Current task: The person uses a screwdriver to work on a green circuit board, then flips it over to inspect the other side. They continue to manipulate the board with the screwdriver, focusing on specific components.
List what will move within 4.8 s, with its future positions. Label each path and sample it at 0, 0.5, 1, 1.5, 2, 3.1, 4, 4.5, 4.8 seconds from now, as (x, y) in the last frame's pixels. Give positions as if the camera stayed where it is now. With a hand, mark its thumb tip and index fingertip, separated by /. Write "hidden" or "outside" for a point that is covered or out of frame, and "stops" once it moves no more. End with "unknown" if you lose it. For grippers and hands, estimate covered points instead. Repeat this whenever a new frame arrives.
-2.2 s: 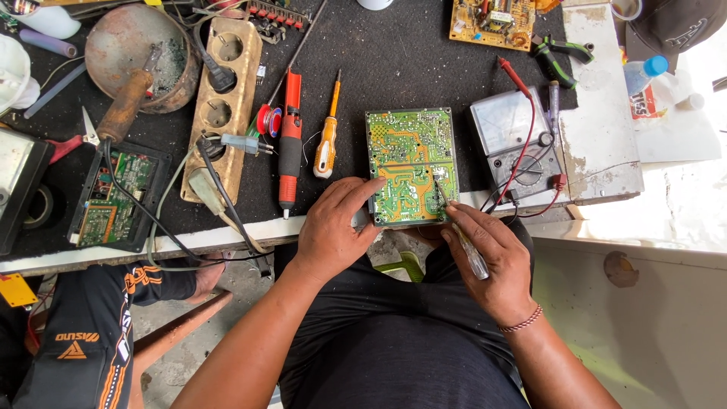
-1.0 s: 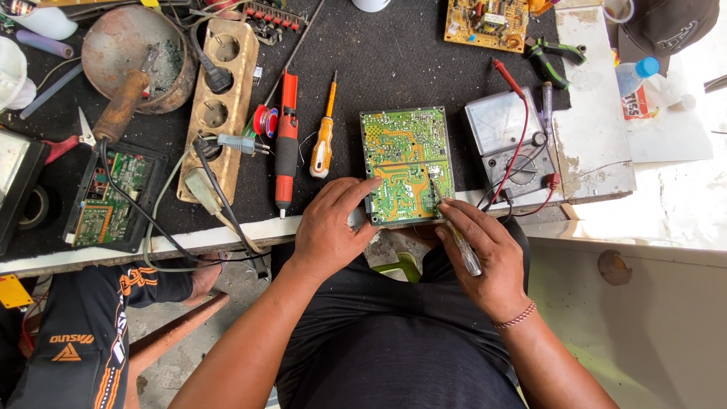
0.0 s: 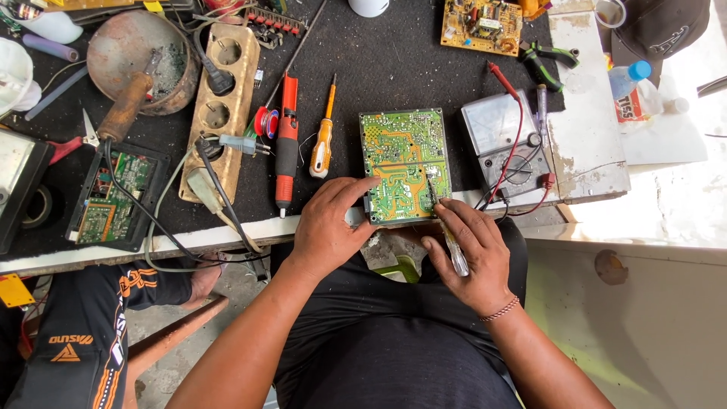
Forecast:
clear-handled screwdriver: (451, 241) (455, 241) (455, 242) (455, 241) (456, 242) (507, 222) (463, 233) stops
left hand: (369, 215)/(377, 176) (368, 215)/(376, 174) (372, 213)/(376, 175) (369, 214)/(377, 175) (371, 213)/(377, 177) (382, 224)/(383, 179) (397, 231)/(382, 178) stops
right hand: (426, 239)/(436, 208) (438, 240)/(438, 206) (438, 235)/(437, 206) (439, 234)/(437, 205) (440, 233)/(436, 205) (464, 206)/(476, 195) (438, 205)/(433, 198) stops

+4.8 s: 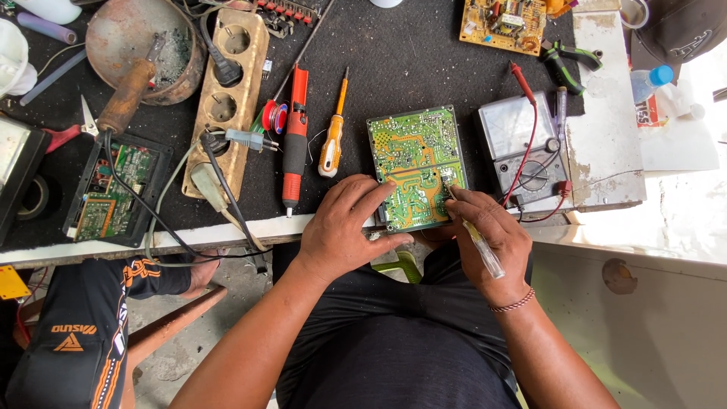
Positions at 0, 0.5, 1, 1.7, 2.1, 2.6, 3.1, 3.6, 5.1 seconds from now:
clear-handled screwdriver: (478, 241) (480, 239) (479, 238) (477, 246) (476, 243) (476, 243) (471, 246) (489, 261) (472, 295)
right hand: (454, 210)/(447, 206) (454, 208)/(448, 203) (453, 207)/(447, 203) (451, 212)/(447, 208) (452, 210)/(446, 205) (452, 209)/(447, 205) (453, 212)/(446, 207) (459, 226)/(455, 219) (453, 291)/(456, 278)

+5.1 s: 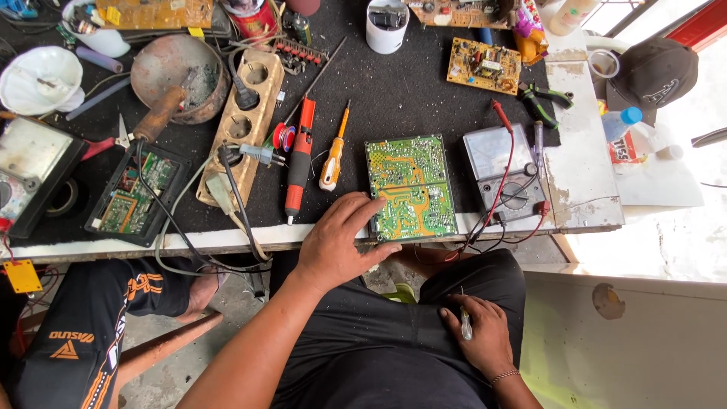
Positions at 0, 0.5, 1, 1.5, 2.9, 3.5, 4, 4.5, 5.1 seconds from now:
green and tan power supply circuit board: (410, 187) (409, 194) (410, 196) (413, 192) (394, 177) (407, 167) (413, 149) (405, 205) (394, 192)
clear-handled screwdriver: (465, 318) (457, 330) (439, 339) (456, 326) hidden (435, 234) (489, 240) (485, 256) (480, 244)
left hand: (397, 250)/(383, 202) (394, 249)/(382, 207) (394, 250)/(384, 207) (398, 248)/(387, 203) (384, 230)/(372, 194) (382, 202)/(381, 173) (373, 201)/(402, 175) (387, 249)/(390, 219) (362, 232)/(348, 199)
right hand: (445, 313)/(449, 302) (436, 322)/(440, 307) (419, 335)/(419, 313) (435, 327)/(435, 307) (421, 300)/(418, 293) (398, 233)/(412, 197) (452, 230)/(466, 204) (453, 245)/(462, 212) (449, 234)/(450, 208)

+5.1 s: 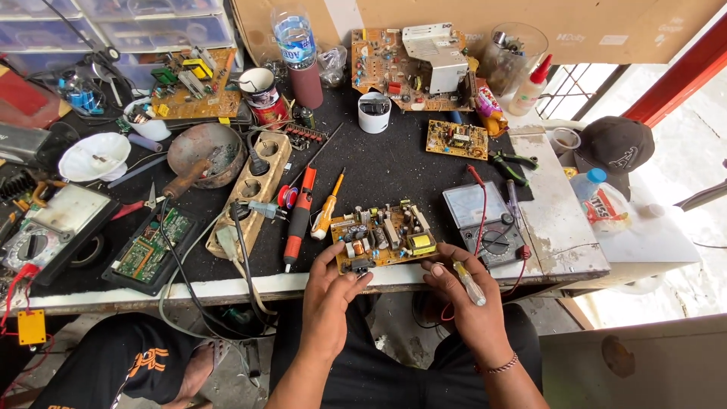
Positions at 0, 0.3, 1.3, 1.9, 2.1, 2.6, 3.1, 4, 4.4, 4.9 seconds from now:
green and tan power supply circuit board: (384, 235) (381, 234) (381, 207) (377, 217) (379, 220) (379, 221) stops
clear-handled screwdriver: (467, 281) (464, 289) (440, 242) (439, 243) (440, 245) (439, 245) stops
left hand: (355, 272)/(342, 244) (354, 261)/(333, 237) (351, 238)/(327, 199) (349, 227)/(330, 206) (346, 223)/(334, 204) (348, 221)/(335, 200) (334, 220)/(340, 217) (331, 211)/(340, 226) (326, 224)/(326, 218) (327, 210)/(339, 229)
right hand: (435, 270)/(436, 249) (434, 278)/(432, 259) (410, 219)/(420, 221) (407, 224)/(419, 226) (409, 226)/(420, 228) (406, 228)/(423, 231) (404, 231)/(420, 230) stops

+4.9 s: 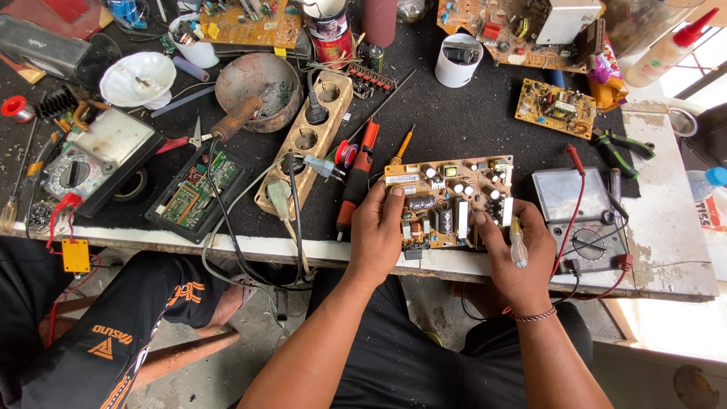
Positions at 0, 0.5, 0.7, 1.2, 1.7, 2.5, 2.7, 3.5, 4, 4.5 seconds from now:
left hand: (399, 180)/(407, 203) (395, 193)/(401, 210) (396, 194)/(403, 210) (399, 193)/(404, 206) (402, 186)/(406, 194) (433, 215)/(401, 169) (447, 229)/(403, 171) (447, 221)/(395, 167) (426, 220)/(405, 170) (431, 222)/(403, 170)
right hand: (479, 215)/(498, 212) (479, 215)/(497, 211) (479, 214)/(497, 210) (479, 215)/(497, 211) (499, 213)/(497, 212) (481, 215)/(499, 212) stops

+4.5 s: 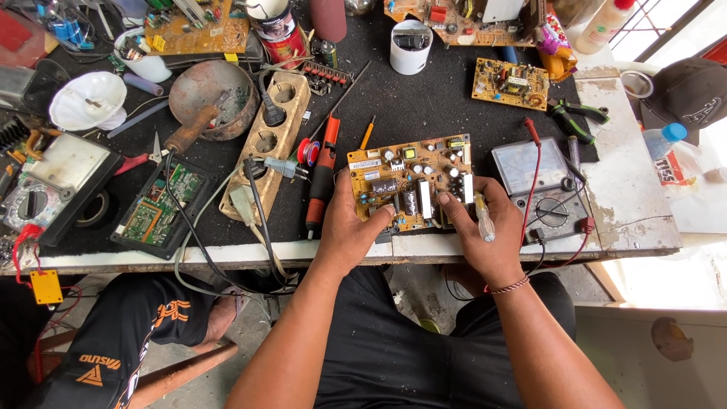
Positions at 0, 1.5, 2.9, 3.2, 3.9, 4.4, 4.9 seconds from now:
left hand: (395, 210)/(364, 161) (407, 206)/(362, 161) (383, 211)/(367, 158) (389, 211)/(376, 162) (385, 213)/(367, 163) stops

